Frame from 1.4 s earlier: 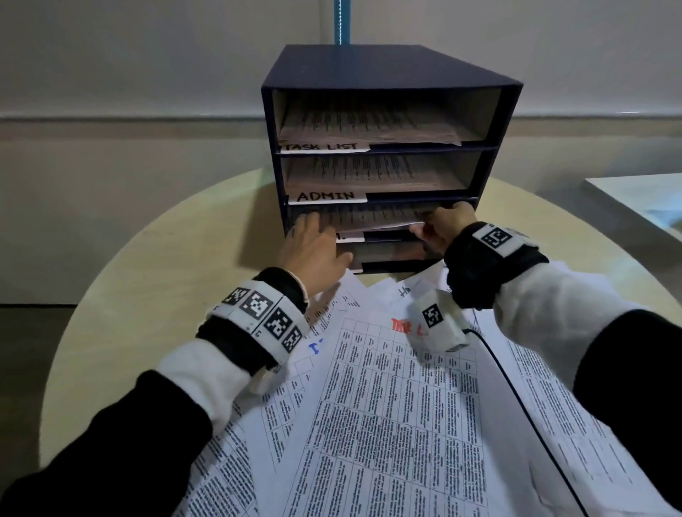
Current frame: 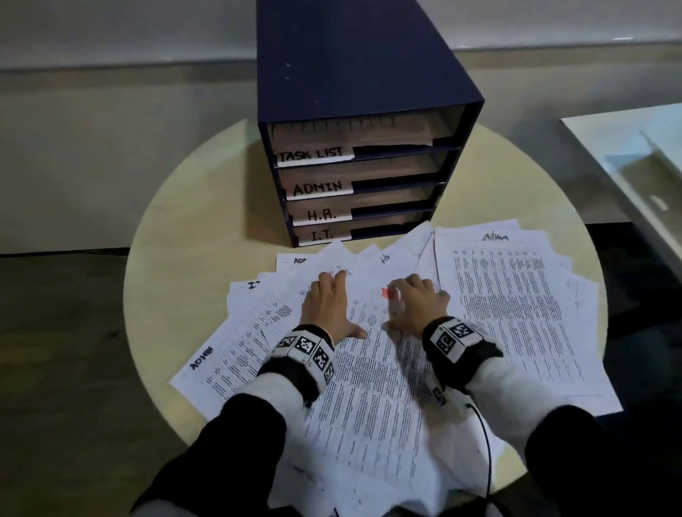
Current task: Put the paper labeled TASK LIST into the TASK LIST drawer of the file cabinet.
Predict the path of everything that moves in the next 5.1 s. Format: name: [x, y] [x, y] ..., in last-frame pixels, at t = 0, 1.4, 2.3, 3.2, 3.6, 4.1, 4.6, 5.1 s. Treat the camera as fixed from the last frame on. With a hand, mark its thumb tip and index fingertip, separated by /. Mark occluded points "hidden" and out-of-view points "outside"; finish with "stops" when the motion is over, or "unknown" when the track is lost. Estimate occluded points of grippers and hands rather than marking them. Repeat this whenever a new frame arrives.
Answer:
paper labeled TASK LIST: [371, 389] [382, 375] [374, 315] [368, 219] [359, 143] [357, 124] [362, 118] [359, 124]
papers labeled I.T.: hidden [332, 309] hidden [368, 350] stops
left hand: [368, 333]/[344, 273] [317, 270]/[325, 260] [319, 236]/[325, 238] [294, 147]/[296, 159] [309, 169]/[315, 169] [305, 168]/[306, 161] [335, 154]/[319, 148] [340, 180]/[332, 167]
right hand: [388, 318]/[391, 287] [421, 279]/[414, 286] [415, 233]/[430, 233] [424, 270]/[417, 262] [432, 142]/[425, 138] [425, 142]/[438, 135] [389, 144]/[424, 135] [404, 146]/[427, 148]

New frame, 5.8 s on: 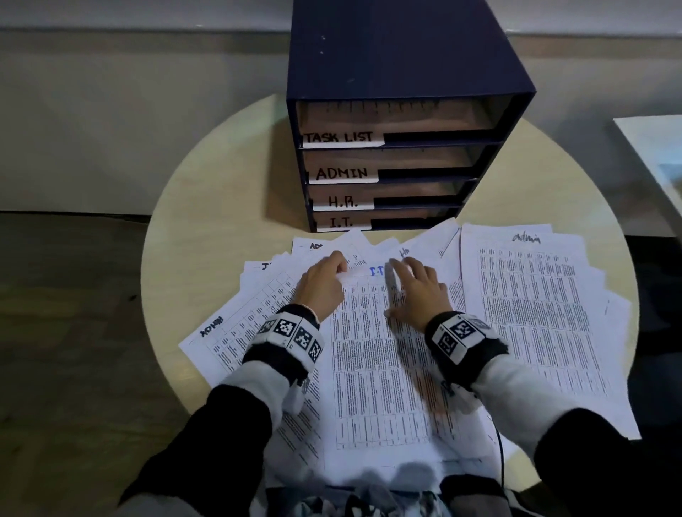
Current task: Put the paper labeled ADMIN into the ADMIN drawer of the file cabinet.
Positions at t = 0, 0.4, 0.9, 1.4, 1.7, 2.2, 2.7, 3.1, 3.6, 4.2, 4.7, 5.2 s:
papers labeled Admin in cursive: [535, 314] [535, 314] [532, 307] [522, 313] [516, 284] [509, 187] [466, 249] [383, 341] [380, 363] [405, 383] [386, 368] [399, 383]
papers labeled I.T.: [382, 362] [388, 376] [389, 337] [374, 319] [367, 326] [348, 338] [405, 400] stops
left hand: [332, 282]/[345, 273] [339, 286]/[346, 278] [325, 252]/[325, 261] [306, 239]/[303, 238] [299, 251]/[303, 232] [304, 263]/[316, 249] [401, 230]/[392, 225] [305, 276]/[312, 273] [277, 288]/[260, 270] [354, 262]/[349, 269] [302, 251]/[301, 256] [303, 182]/[308, 179]
right hand: [385, 312]/[392, 258] [407, 293]/[405, 289] [479, 252]/[478, 221] [474, 246]/[473, 246] [450, 221]/[442, 221] [503, 53]/[463, 67] [388, 141]/[377, 143] [395, 254]/[388, 248] [434, 284]/[447, 277] [431, 294]/[426, 283] [425, 287]/[429, 296] [431, 293]/[426, 292]

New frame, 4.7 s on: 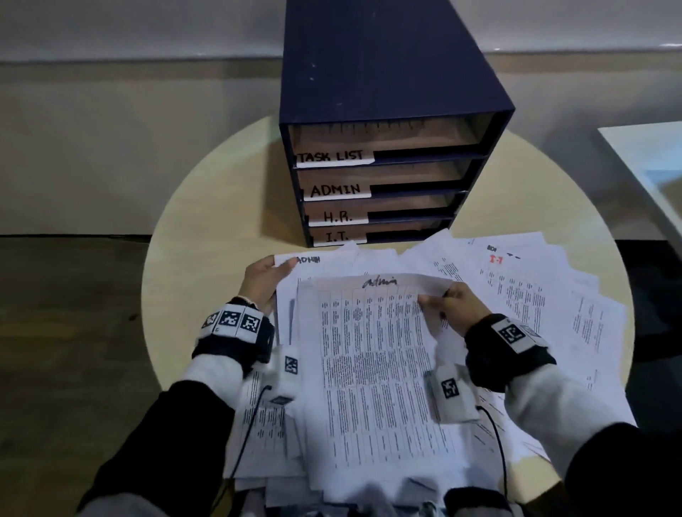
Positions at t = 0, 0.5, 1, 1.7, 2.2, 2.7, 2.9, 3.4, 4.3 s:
papers labeled Admin in cursive: [378, 378] [395, 386] [388, 268] [427, 189] [409, 231] [412, 245] [424, 234] [394, 270] [379, 174]
left hand: [299, 266]/[299, 271] [297, 200]/[302, 197] [309, 170]/[316, 166] [363, 180]/[341, 165] [378, 235]/[341, 208] [382, 249]/[365, 233] [374, 242]/[359, 246] [338, 240]/[334, 233] [323, 196]/[328, 188]
right hand: [421, 298]/[425, 307] [428, 304]/[422, 303] [447, 196]/[441, 202] [517, 149]/[564, 128] [460, 220]/[480, 204] [466, 229]/[476, 216] [484, 227]/[490, 223] [454, 276]/[451, 272] [437, 181]/[436, 171]

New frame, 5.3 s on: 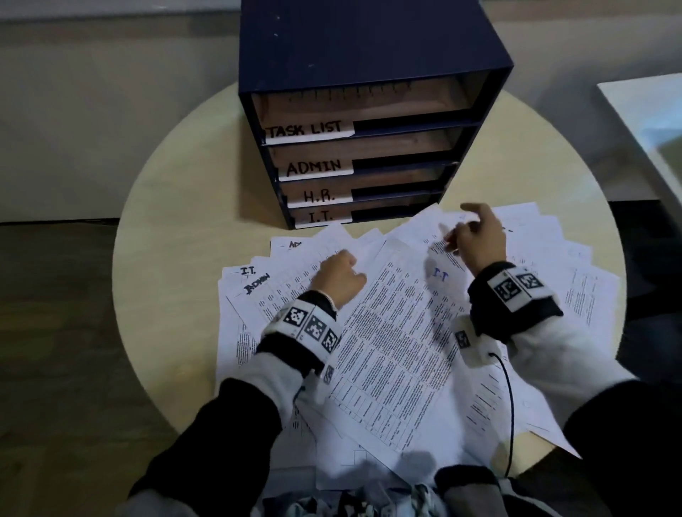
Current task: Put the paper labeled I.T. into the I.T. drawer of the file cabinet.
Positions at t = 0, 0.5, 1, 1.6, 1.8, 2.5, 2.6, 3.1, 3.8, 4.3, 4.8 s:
papers labeled I.T.: [394, 346] [394, 364] [384, 351] [388, 341] [389, 342] [390, 315] [384, 340] [400, 333] [373, 238] [372, 304] [372, 268]
left hand: [361, 273]/[356, 261] [369, 267]/[366, 272] [366, 286]/[362, 289] [353, 280]/[349, 283] [353, 282]/[350, 283] [317, 269]/[335, 272] [329, 268]/[341, 281] [368, 260]/[370, 251] [321, 215]/[312, 200] [317, 264]/[308, 260] [313, 233]/[310, 236]
right hand: [458, 224]/[456, 209] [426, 291]/[414, 285] [430, 264]/[432, 252] [488, 236]/[480, 242] [488, 198]/[478, 203] [412, 152]/[435, 160] [381, 205]/[403, 209] [404, 220]/[418, 216] [439, 200]/[475, 194] [432, 255]/[440, 232] [425, 283]/[422, 276]

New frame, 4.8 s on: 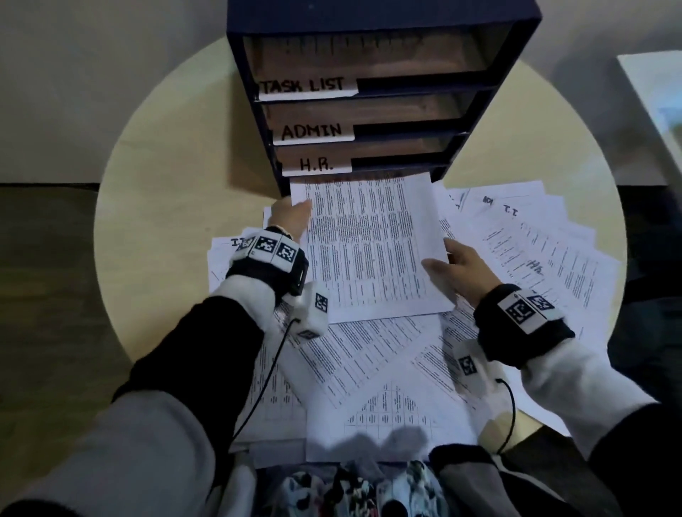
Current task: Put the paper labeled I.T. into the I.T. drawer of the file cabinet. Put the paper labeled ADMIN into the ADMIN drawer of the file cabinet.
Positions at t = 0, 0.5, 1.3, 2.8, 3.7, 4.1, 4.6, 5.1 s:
papers labeled I.T.: [371, 243] [363, 196] [361, 174] [400, 184] [400, 184] [400, 184] hidden hidden
papers labeled ADMIN in capitals: [357, 352] [357, 352] [357, 352] [355, 329] [300, 186] [263, 194] [326, 292] [350, 267]
left hand: [309, 204]/[306, 207] [315, 194]/[288, 192] [324, 191]/[325, 195] [310, 235]/[299, 221] [217, 70]/[221, 68] [194, 80]/[200, 81] [298, 108]/[310, 116] [264, 154]/[292, 185]
right hand: [425, 261]/[421, 254] [426, 216]/[426, 198] [412, 186]/[409, 179] [423, 266]/[407, 247] [382, 310]/[382, 256] [361, 325]/[341, 271] [354, 152]/[365, 156] [397, 84]/[386, 54]

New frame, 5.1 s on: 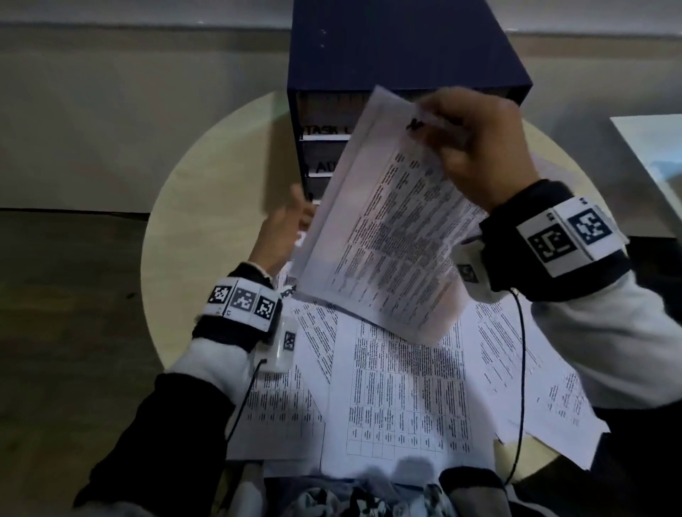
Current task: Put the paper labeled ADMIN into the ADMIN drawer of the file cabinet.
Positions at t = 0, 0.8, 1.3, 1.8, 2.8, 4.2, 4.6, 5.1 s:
papers labeled ADMIN in capitals: [394, 224] [391, 310] [376, 274] [401, 183] [409, 208] [393, 217] [397, 175] [390, 159]
left hand: [308, 179]/[325, 208] [302, 190]/[303, 192] [354, 158]/[360, 171] [346, 141]/[351, 135] [367, 156]/[340, 150] [326, 169]/[336, 176] [347, 194]/[351, 190] [335, 171]/[323, 162]
right hand: [419, 128]/[411, 107] [381, 230]/[396, 234] [389, 188]/[394, 191] [431, 133]/[522, 88] [472, 172]/[494, 157] [444, 251]/[435, 242] [450, 164]/[448, 153] [437, 162]/[448, 163]

